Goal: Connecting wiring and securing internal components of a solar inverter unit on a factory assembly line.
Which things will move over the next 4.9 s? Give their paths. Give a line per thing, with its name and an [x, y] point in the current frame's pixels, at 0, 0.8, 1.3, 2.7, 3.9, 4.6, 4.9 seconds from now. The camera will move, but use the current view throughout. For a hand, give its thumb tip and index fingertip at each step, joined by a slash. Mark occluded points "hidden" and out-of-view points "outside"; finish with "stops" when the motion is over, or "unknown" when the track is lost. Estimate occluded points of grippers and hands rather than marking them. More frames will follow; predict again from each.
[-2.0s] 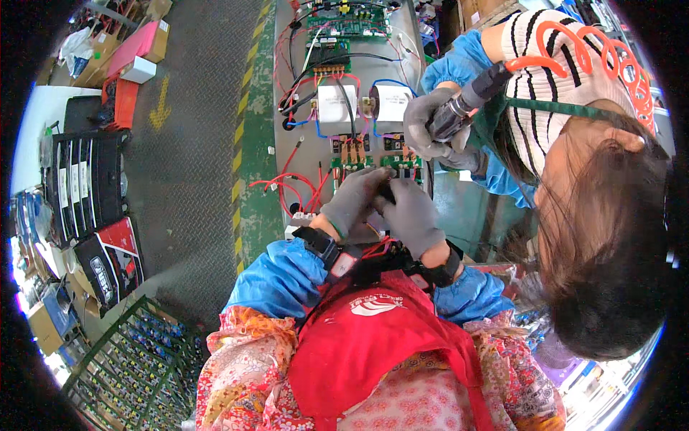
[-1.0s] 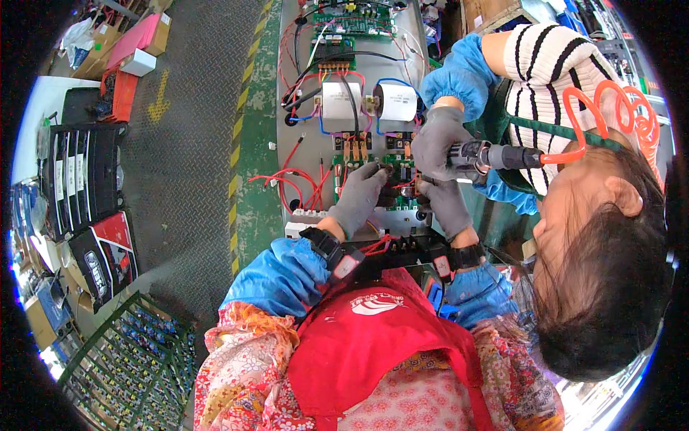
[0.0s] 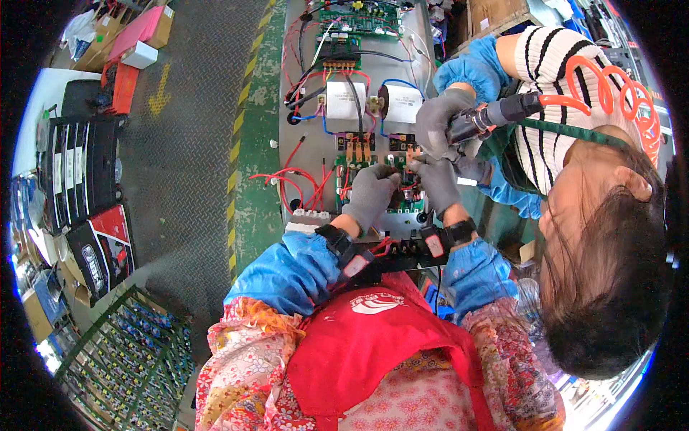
right hand: [412, 166]/[411, 163] [402, 157]/[404, 162] [401, 157]/[403, 158] [403, 156]/[412, 161] stops

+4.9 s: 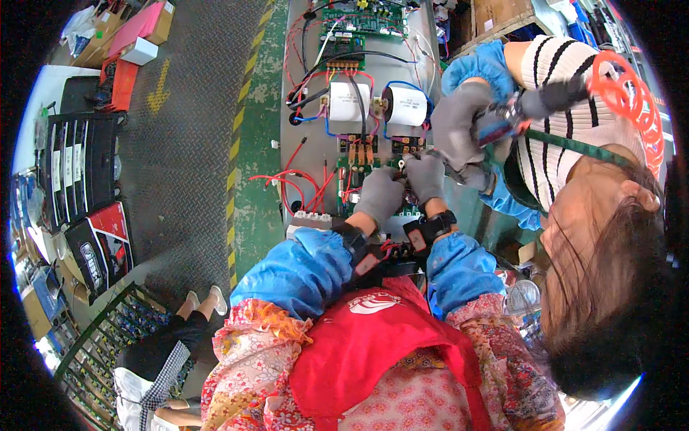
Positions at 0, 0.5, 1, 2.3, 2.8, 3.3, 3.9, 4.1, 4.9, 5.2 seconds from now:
right hand: [408, 154]/[414, 159] [423, 167]/[428, 161] [408, 174]/[418, 164] [398, 168]/[417, 163] [397, 170]/[420, 164] [398, 167]/[422, 160] [422, 175]/[421, 167] [419, 175]/[413, 163] [417, 168]/[416, 162] [417, 171]/[418, 167]

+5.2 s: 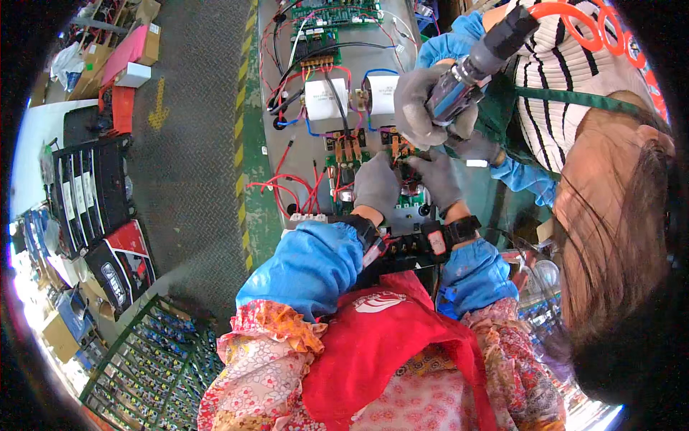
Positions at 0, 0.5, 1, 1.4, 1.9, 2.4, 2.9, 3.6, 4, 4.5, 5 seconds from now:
white circuit breaker with red wires: [305, 221] [305, 221] [305, 221] [305, 221] [305, 221] [305, 221] [305, 221] [317, 248] [302, 241] [312, 245] [318, 235]
left hand: [392, 169]/[386, 166] [393, 173]/[385, 169] [393, 172]/[387, 168] [399, 173]/[391, 169] [401, 177]/[395, 174] [399, 176]/[394, 170] [400, 178]/[398, 171] [378, 270]/[362, 250] [345, 215]/[343, 214] [333, 222]/[346, 214] [317, 256]/[341, 209]
right hand: [412, 160]/[414, 155] [395, 162]/[411, 149] [398, 159]/[412, 143] [407, 166]/[422, 150] [402, 162]/[414, 148] [396, 156]/[405, 144] [422, 163]/[426, 153] [436, 218]/[435, 211] [410, 228]/[408, 218] [334, 241]/[340, 224] [370, 224]/[366, 225]

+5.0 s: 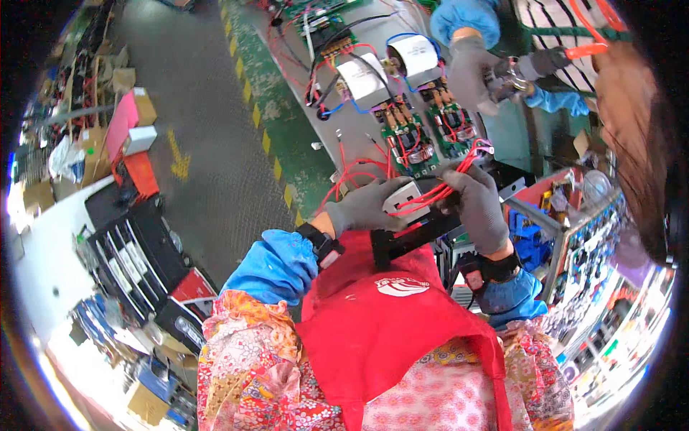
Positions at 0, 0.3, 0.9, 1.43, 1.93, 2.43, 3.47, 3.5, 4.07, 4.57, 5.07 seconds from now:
open solar inverter unit: [382, 88] [382, 88] [382, 88] [382, 88] [382, 80] [380, 77] [349, 38] [347, 39] [323, 17] [315, 20] [313, 16]
white circuit breaker with red wires: [405, 201] [412, 204] [368, 178] [367, 170] [391, 185] [387, 184] [324, 91] [322, 90] [335, 92] [348, 93] [371, 93]
left hand: [405, 225]/[411, 174] [410, 222]/[416, 186] [387, 201]/[384, 180] [384, 189]/[384, 176] [399, 229]/[396, 188] [398, 228]/[390, 180] [359, 131]/[355, 105] [358, 128]/[353, 102] [367, 117]/[353, 89] [373, 114]/[353, 85] [384, 118]/[361, 87]
right hand: [450, 174]/[446, 177] [496, 195]/[482, 192] [492, 249]/[484, 240] [455, 245]/[450, 234] [432, 205]/[427, 201] [428, 204]/[422, 205] [406, 201]/[404, 200] [405, 206]/[404, 205] [397, 196]/[399, 191] [388, 163]/[391, 157] [385, 90]/[408, 99]

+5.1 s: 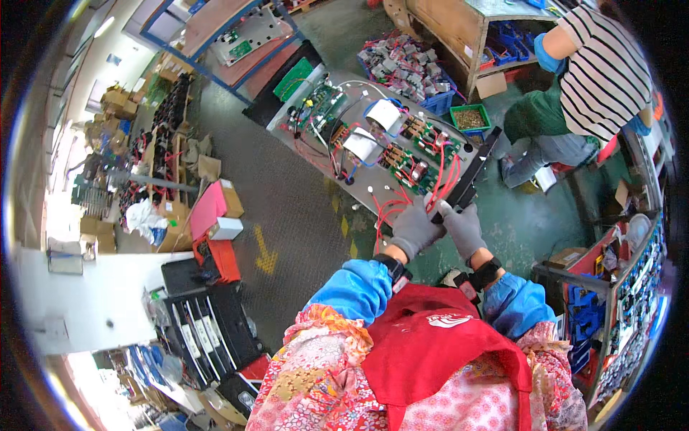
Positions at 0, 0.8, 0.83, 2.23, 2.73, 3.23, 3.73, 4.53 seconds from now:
open solar inverter unit: [375, 140] [351, 120] [350, 120] [356, 116] [355, 121] [355, 118] [357, 118] [368, 112]
left hand: [442, 227]/[421, 202] [410, 232]/[426, 218] [409, 232]/[425, 218] [371, 213]/[379, 204] [401, 242]/[409, 225] [406, 235]/[403, 232] [397, 227]/[398, 224] [375, 214]/[378, 198]
right hand: [440, 203]/[460, 206] [429, 210]/[480, 204] [429, 210]/[480, 204] [426, 210]/[475, 205] [427, 209]/[476, 204] [429, 210]/[478, 205] [428, 212]/[476, 207] [426, 208]/[472, 208]

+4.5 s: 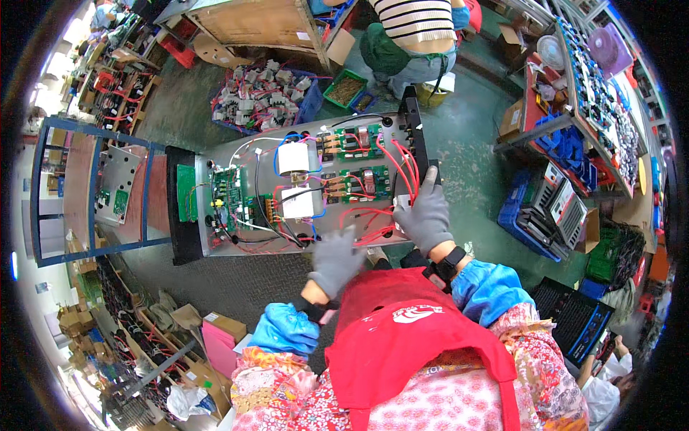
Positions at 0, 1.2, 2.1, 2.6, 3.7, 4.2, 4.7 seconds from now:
open solar inverter unit: [301, 189] [401, 170] [424, 174] [552, 142] stops
orange and black electric screwdriver: hidden hidden [613, 157] [613, 157] [636, 183] [630, 192] [630, 177]
left hand: [366, 248]/[354, 232] [407, 225]/[400, 216] [387, 216]/[379, 215] [432, 161]/[419, 161] [609, 148]/[608, 145] [601, 134]/[599, 131] [613, 126]/[609, 122]
right hand: [401, 204]/[437, 169] [426, 236]/[415, 225] [436, 221]/[430, 219] [574, 191]/[571, 192] [632, 199]/[625, 194] [629, 209]/[619, 205] [631, 194]/[619, 192]

